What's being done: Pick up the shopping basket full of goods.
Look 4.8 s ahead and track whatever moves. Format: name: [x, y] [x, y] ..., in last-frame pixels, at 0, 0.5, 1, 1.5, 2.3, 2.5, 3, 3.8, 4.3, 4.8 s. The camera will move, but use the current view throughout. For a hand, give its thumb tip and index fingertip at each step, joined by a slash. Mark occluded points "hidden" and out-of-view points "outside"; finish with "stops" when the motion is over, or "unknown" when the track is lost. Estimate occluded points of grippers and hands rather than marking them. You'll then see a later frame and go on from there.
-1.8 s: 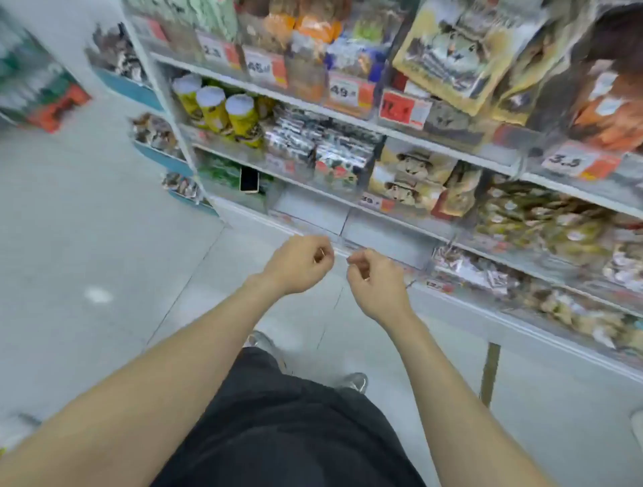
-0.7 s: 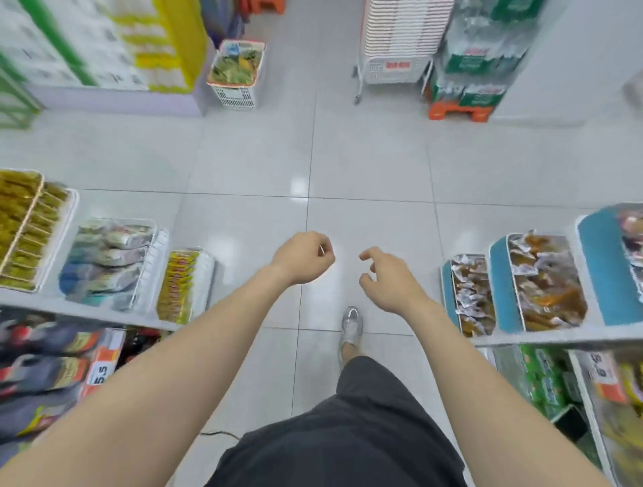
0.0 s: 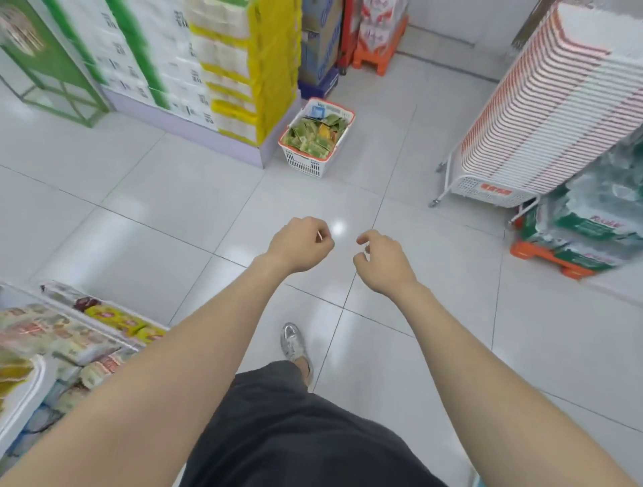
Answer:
white shopping basket with orange handles: [316, 137] [316, 137] [316, 137] [316, 137] [316, 137] [317, 131] [318, 134] [322, 143] [318, 128] [317, 124]
left hand: [326, 241]/[327, 247] [309, 93]/[308, 100] [305, 26]/[304, 32] [311, 23]/[308, 31] [305, 85]/[304, 92] [306, 86]/[305, 92] [300, 93]/[296, 94] [293, 112]/[292, 114] [298, 95]/[296, 97] [304, 94]/[301, 106]
right hand: [363, 256]/[362, 243] [337, 114]/[335, 110] [330, 45]/[330, 47] [332, 63]/[333, 66] [331, 110]/[333, 99] [327, 101]/[331, 95] [311, 126]/[310, 116] [305, 151]/[305, 149] [317, 121]/[321, 114] [317, 112]/[322, 114]

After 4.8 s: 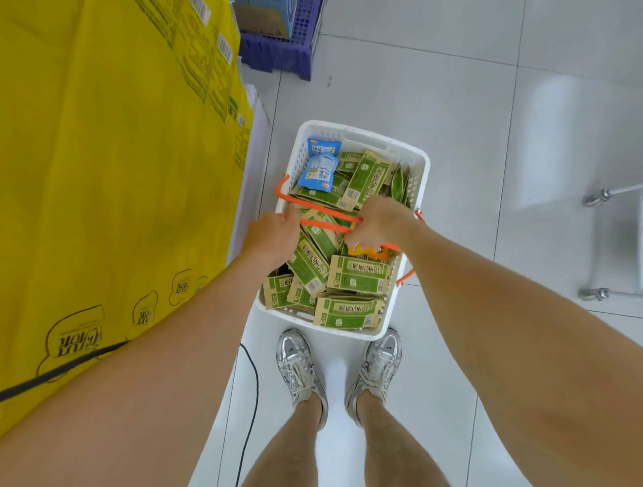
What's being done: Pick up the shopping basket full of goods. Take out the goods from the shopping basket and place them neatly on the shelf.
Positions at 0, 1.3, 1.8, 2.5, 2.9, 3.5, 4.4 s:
white shopping basket with orange handles: [344, 231] hidden hidden hidden hidden hidden outside
orange snack packet: [370, 251] hidden hidden hidden hidden hidden outside
green sunflower seed packet: [309, 266] hidden hidden hidden hidden hidden outside
blue snack packet: [318, 173] hidden hidden hidden hidden hidden outside

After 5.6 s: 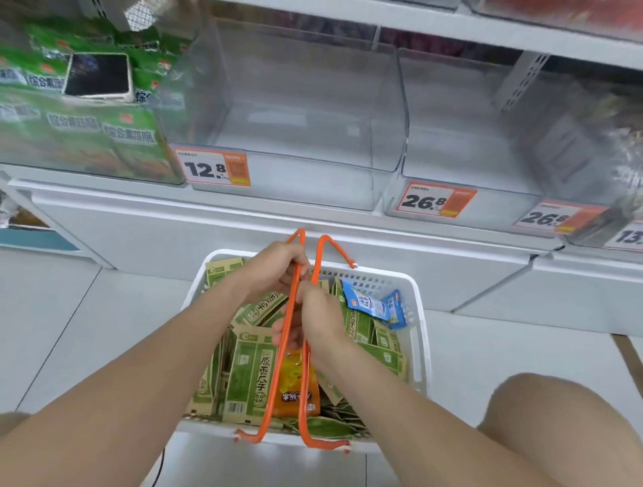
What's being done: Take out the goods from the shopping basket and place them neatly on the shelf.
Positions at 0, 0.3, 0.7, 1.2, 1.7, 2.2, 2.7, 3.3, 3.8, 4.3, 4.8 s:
white shopping basket with orange handles: [301, 349] [302, 349] [300, 356] [299, 378] [308, 358] stops
orange snack packet: [296, 385] [298, 383] [297, 383] [297, 383] [297, 383] [297, 383] [297, 383] [297, 383] [311, 352] [350, 261] [378, 247]
green sunflower seed packet: [259, 309] [267, 307] [272, 297] stops
left hand: [304, 263]/[305, 276] [313, 268]/[312, 280] [241, 284]/[240, 251] [177, 297]/[183, 299] [264, 327]/[281, 329] [260, 343]/[269, 329] [288, 320]/[300, 310] [261, 357]/[279, 346] [307, 338]/[298, 323] [326, 266]/[316, 261] [353, 240]/[357, 242]
right hand: [300, 293]/[282, 313] [311, 305]/[297, 329] [394, 330]/[413, 287] [352, 331]/[367, 299] [335, 357]/[335, 332] [322, 371]/[315, 341] [344, 335]/[340, 315] [306, 373]/[296, 347] [310, 335]/[312, 303] [343, 251]/[356, 244] [412, 232]/[404, 230]

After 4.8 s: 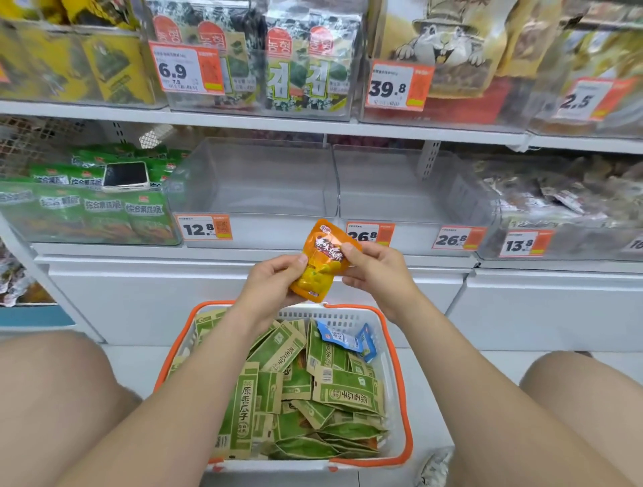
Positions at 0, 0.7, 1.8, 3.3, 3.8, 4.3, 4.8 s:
orange snack packet: [323, 261] [358, 201] [348, 176] stops
green sunflower seed packet: [239, 412] [239, 412] [239, 412] [239, 412] [259, 373] [276, 250] [255, 201]
left hand: [306, 260]/[312, 265] [339, 201]/[343, 214] [337, 202]/[327, 197] [258, 322]/[249, 324] [243, 304]/[247, 312] [296, 242]/[286, 215] [236, 182]/[257, 184]
right hand: [344, 247]/[341, 249] [359, 186]/[365, 190] [359, 174]/[371, 163] [285, 370]/[265, 361] [267, 353]/[271, 343] [280, 211]/[287, 218] [274, 179]/[271, 189]

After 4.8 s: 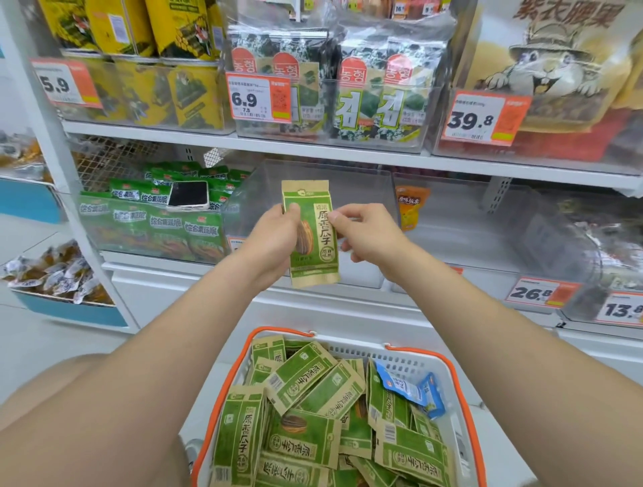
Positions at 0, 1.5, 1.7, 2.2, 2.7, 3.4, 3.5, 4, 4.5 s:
green sunflower seed packet: [310, 233] [310, 195] [300, 199] [281, 187] [281, 184] [278, 180] stops
green sunflower seed packet: [299, 376] [299, 376] [299, 376] [299, 376] [299, 376] [299, 376] [299, 376] [264, 378] [263, 366]
left hand: [294, 213]/[314, 216] [284, 221]/[270, 204] [280, 221]/[264, 238] [287, 226]/[264, 244] [287, 226]/[264, 244] [261, 233]/[251, 230] [253, 258]/[241, 257] [241, 307]/[248, 314] [230, 298]/[245, 307]
right hand: [333, 213]/[329, 222] [314, 191]/[315, 200] [301, 201]/[304, 199] [290, 189]/[294, 184] [287, 188]/[300, 189] [268, 213]/[270, 211] [264, 240]/[270, 240] [290, 383]/[250, 351] [268, 379]/[263, 343]

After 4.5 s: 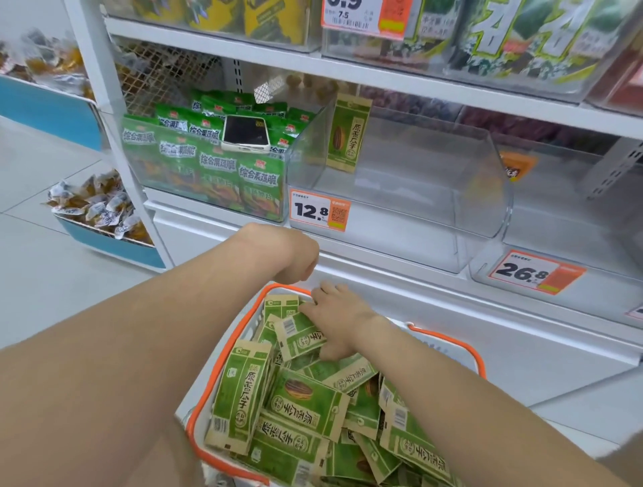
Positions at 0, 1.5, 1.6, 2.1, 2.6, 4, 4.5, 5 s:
green sunflower seed packet: [303, 333] [344, 190] [346, 192] [375, 162] [357, 145] [344, 135] stops
blue snack packet: [416, 364] [416, 364] [416, 364] [416, 364] [416, 364] [416, 364] [416, 364] [403, 355]
left hand: [287, 262]/[300, 273] [319, 137]/[346, 165] [321, 139]/[347, 165] [315, 145]/[326, 158] [360, 175]/[330, 197] [358, 179]/[327, 202] [351, 261]/[337, 265] [393, 319]/[386, 330]
right hand: [316, 354]/[312, 313] [353, 135]/[353, 170] [356, 133]/[352, 165] [382, 146]/[380, 171] [362, 151]/[369, 144] [352, 136]/[354, 152] [389, 211]/[375, 228] [436, 380]/[429, 383]

